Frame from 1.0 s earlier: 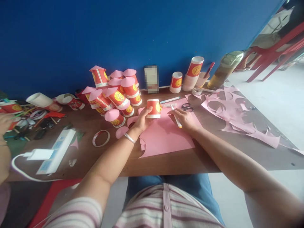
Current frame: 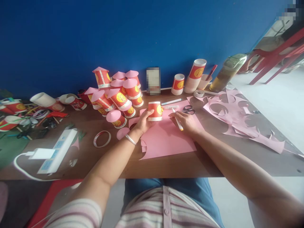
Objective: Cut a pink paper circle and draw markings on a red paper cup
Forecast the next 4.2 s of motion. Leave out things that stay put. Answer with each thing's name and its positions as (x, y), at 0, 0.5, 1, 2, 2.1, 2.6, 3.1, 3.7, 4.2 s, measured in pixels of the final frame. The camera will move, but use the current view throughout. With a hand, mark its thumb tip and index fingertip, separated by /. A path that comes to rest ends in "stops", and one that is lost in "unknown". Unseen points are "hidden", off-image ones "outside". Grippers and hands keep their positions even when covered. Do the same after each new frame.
red paper cup with yellow emblem: (155, 111) (158, 113) (160, 117) (162, 114) (160, 116) stops
white marker with orange end: (178, 120) (174, 127) (180, 126) (179, 126) (177, 127) (180, 132) stops
left hand: (154, 110)/(158, 108) (156, 112)/(160, 111) (155, 107)/(156, 109) (157, 114)/(162, 112) (158, 114)/(164, 112) (157, 111)/(162, 111) stops
right hand: (172, 118)/(170, 119) (167, 122)/(166, 123) (173, 121)/(172, 123) (173, 122)/(171, 124) (171, 123)/(170, 125) (170, 128)/(166, 124) (171, 128)/(170, 128) stops

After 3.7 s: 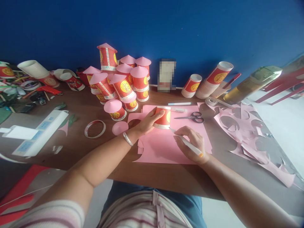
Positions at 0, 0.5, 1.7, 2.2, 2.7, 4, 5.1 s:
red paper cup with yellow emblem: (162, 118) (163, 117) (162, 117) (158, 114) (162, 118) stops
white marker with orange end: (189, 144) (189, 143) (183, 143) (182, 147) (184, 145) (181, 143) (181, 143)
left hand: (164, 110)/(169, 110) (165, 109)/(169, 111) (164, 110)/(169, 109) (156, 104)/(164, 106) (165, 112)/(168, 111) stops
right hand: (176, 135)/(175, 136) (177, 135)/(175, 135) (171, 134)/(170, 135) (169, 138)/(169, 139) (171, 135)/(170, 137) stops

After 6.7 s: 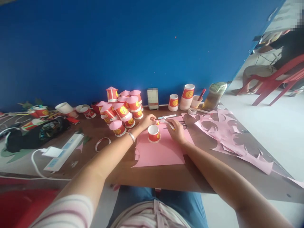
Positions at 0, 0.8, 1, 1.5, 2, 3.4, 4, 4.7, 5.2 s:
white marker with teal end: (167, 117) (167, 117) (167, 117) (167, 117) (167, 117) (168, 116) (169, 121) (174, 122) (172, 121)
orange marker cap: hidden (154, 120) (154, 118) (155, 118) (158, 119) (159, 123) stops
right hand: (166, 124)/(164, 122) (166, 122)/(166, 124) (166, 122)/(165, 124) (165, 122)/(166, 123) (165, 122)/(165, 123) (169, 124)/(165, 125) (170, 119)/(167, 121) (170, 119)/(170, 121) (172, 118)/(168, 121)

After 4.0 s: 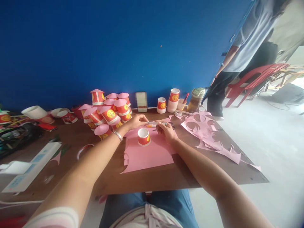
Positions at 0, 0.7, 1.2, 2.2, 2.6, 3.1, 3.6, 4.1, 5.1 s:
red paper cup with yellow emblem: (144, 136) (144, 136) (144, 136) (141, 130) (141, 130) (141, 130) (141, 130) (142, 131) (142, 132)
white marker with teal end: (157, 123) (162, 124) (161, 123) (155, 136) (156, 136) (157, 144) stops
left hand: (150, 124)/(147, 123) (143, 126)/(144, 124) (143, 147)/(145, 126) (140, 126)/(145, 128) (141, 126)/(146, 126) (141, 126)/(145, 127) (141, 127)/(146, 127) (142, 128)/(146, 129) (143, 129)/(147, 127)
right hand: (158, 121)/(156, 123) (158, 122)/(159, 123) (160, 120)/(156, 123) (149, 134)/(151, 139) (149, 135)/(149, 138) (147, 141)/(145, 142) (148, 142)/(147, 143) stops

